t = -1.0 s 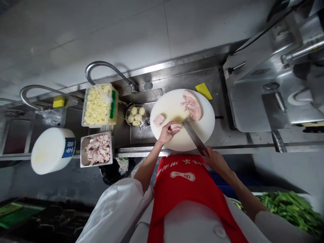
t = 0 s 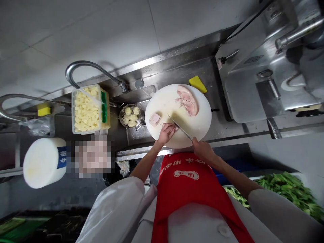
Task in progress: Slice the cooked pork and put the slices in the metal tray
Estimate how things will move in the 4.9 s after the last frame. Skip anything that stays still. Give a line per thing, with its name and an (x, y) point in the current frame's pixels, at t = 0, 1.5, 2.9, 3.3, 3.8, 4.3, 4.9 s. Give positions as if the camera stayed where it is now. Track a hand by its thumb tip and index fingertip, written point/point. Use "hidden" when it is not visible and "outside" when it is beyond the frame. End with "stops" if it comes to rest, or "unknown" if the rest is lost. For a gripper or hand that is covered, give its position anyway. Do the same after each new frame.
steel cleaver: (182, 130) (180, 133) (178, 134) (178, 132) (194, 139) (178, 133) (184, 139)
right hand: (196, 146)/(194, 144) (193, 149)/(191, 147) (195, 154)/(192, 151) (198, 157)/(194, 153) (206, 159)/(204, 158) (196, 157)/(193, 153) (199, 157)/(196, 155)

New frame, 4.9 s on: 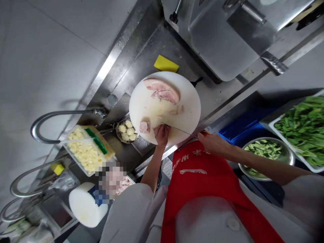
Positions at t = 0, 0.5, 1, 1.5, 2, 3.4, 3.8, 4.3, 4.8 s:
steel cleaver: (181, 130) (169, 129) (159, 125) (171, 125) (171, 132) (164, 129) (157, 127) (175, 126) (173, 117)
smaller cooked pork chunk: (165, 129) (163, 131) (161, 131) (162, 130) (161, 133) (161, 132) (160, 133) (159, 132) (154, 136)
left hand: (165, 129)/(165, 126) (165, 129)/(166, 129) (165, 129)/(164, 128) (164, 130)/(164, 128) (165, 130)/(165, 130) (165, 131)/(165, 131) (164, 131)/(165, 130) (164, 131)/(157, 127) (153, 132)/(155, 131)
right hand: (204, 141)/(200, 139) (190, 140)/(186, 137) (182, 137)/(178, 133) (196, 139)/(191, 135) (195, 147)/(189, 139) (189, 143)/(184, 136) (180, 138)/(176, 135) (191, 138)/(193, 137) (188, 129)/(191, 129)

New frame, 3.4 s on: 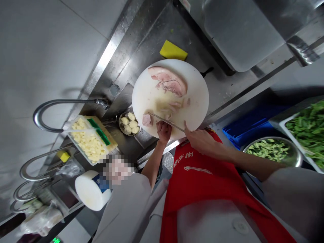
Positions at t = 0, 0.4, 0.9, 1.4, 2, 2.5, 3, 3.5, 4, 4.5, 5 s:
steel cleaver: (169, 123) (162, 120) (180, 120) (180, 111) (191, 105) (189, 106) (192, 111) (197, 116) (202, 108) (204, 103) (193, 128)
smaller cooked pork chunk: (165, 126) (164, 127) (163, 126) (158, 129) (161, 128) (163, 126) stops
left hand: (169, 125)/(170, 125) (169, 125)/(169, 124) (169, 125)/(161, 120) (158, 126)/(159, 124) (170, 115)/(172, 113) (183, 107)/(184, 107) (188, 112)/(187, 111) (185, 121)/(186, 120) (191, 118)/(191, 113) (187, 116)/(189, 114) (173, 138)/(173, 135)
right hand: (195, 139)/(190, 131) (185, 133)/(182, 129) (198, 133)/(199, 133) (195, 124)/(198, 124) (206, 119)/(209, 119) (207, 122)/(209, 120) (211, 128)/(211, 126) (216, 133)/(218, 133) (219, 126)/(222, 125) (221, 121)/(223, 120) (218, 130)/(219, 128)

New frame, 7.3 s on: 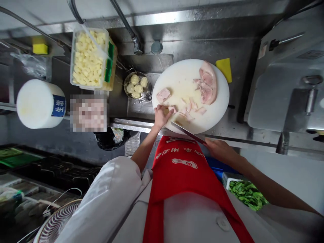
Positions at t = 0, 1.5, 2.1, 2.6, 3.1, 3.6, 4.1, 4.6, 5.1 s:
steel cleaver: (188, 133) (183, 123) (179, 116) (177, 119) (182, 123) (177, 119) (178, 120) (176, 113) (177, 119)
smaller cooked pork chunk: (171, 109) (171, 116) (173, 119) (171, 120) (172, 119) (171, 120) (171, 120) (173, 117) (170, 120)
left hand: (173, 110)/(169, 108) (174, 116)/(175, 115) (174, 117)/(174, 116) stops
right hand: (205, 145)/(207, 145) (198, 142)/(198, 140) (193, 130)/(191, 128) (197, 139)/(194, 136) (198, 138)/(195, 136) (196, 137)/(193, 134) (197, 138)/(194, 137) (192, 130)/(189, 129) (198, 138)/(195, 136)

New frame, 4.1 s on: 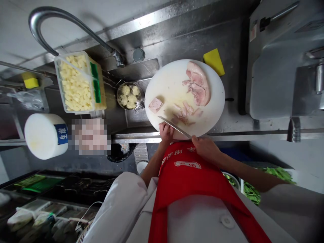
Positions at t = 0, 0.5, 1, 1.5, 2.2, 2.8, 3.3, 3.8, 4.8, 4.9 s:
steel cleaver: (176, 128) (172, 122) (175, 128) (177, 128) (173, 128) (173, 126) (173, 128) (176, 127) (170, 125) (170, 124)
right hand: (199, 145)/(196, 143) (192, 137)/(189, 135) (199, 145)/(196, 142) (198, 145)/(195, 143) (198, 145)/(194, 141) (195, 142)/(192, 141) (197, 144)/(193, 142) (199, 144)/(195, 140) (192, 140)/(189, 139) (189, 138)/(187, 138)

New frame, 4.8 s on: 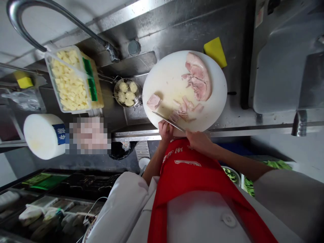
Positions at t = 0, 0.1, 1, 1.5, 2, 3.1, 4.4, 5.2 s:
steel cleaver: (170, 122) (170, 122) (172, 125) (177, 127) (171, 123) (210, 126) (176, 131) (102, 142)
bunch of pork slices: (187, 109) (187, 109) (187, 109) (187, 109) (187, 109) (187, 109) (170, 118) (72, 149)
left hand: (171, 124)/(170, 123) (170, 124)/(170, 122) (170, 125)/(170, 123) (171, 125)/(170, 122) (170, 126)/(171, 123) (175, 124)/(173, 122) (178, 119)/(174, 106) (70, 144)/(72, 140)
right hand: (193, 138)/(190, 136) (190, 135)/(188, 135) (197, 141)/(194, 138) (198, 141)/(195, 139) (195, 138)/(191, 136) (222, 147)/(222, 147) (176, 142)/(176, 137) (113, 151)/(118, 151)

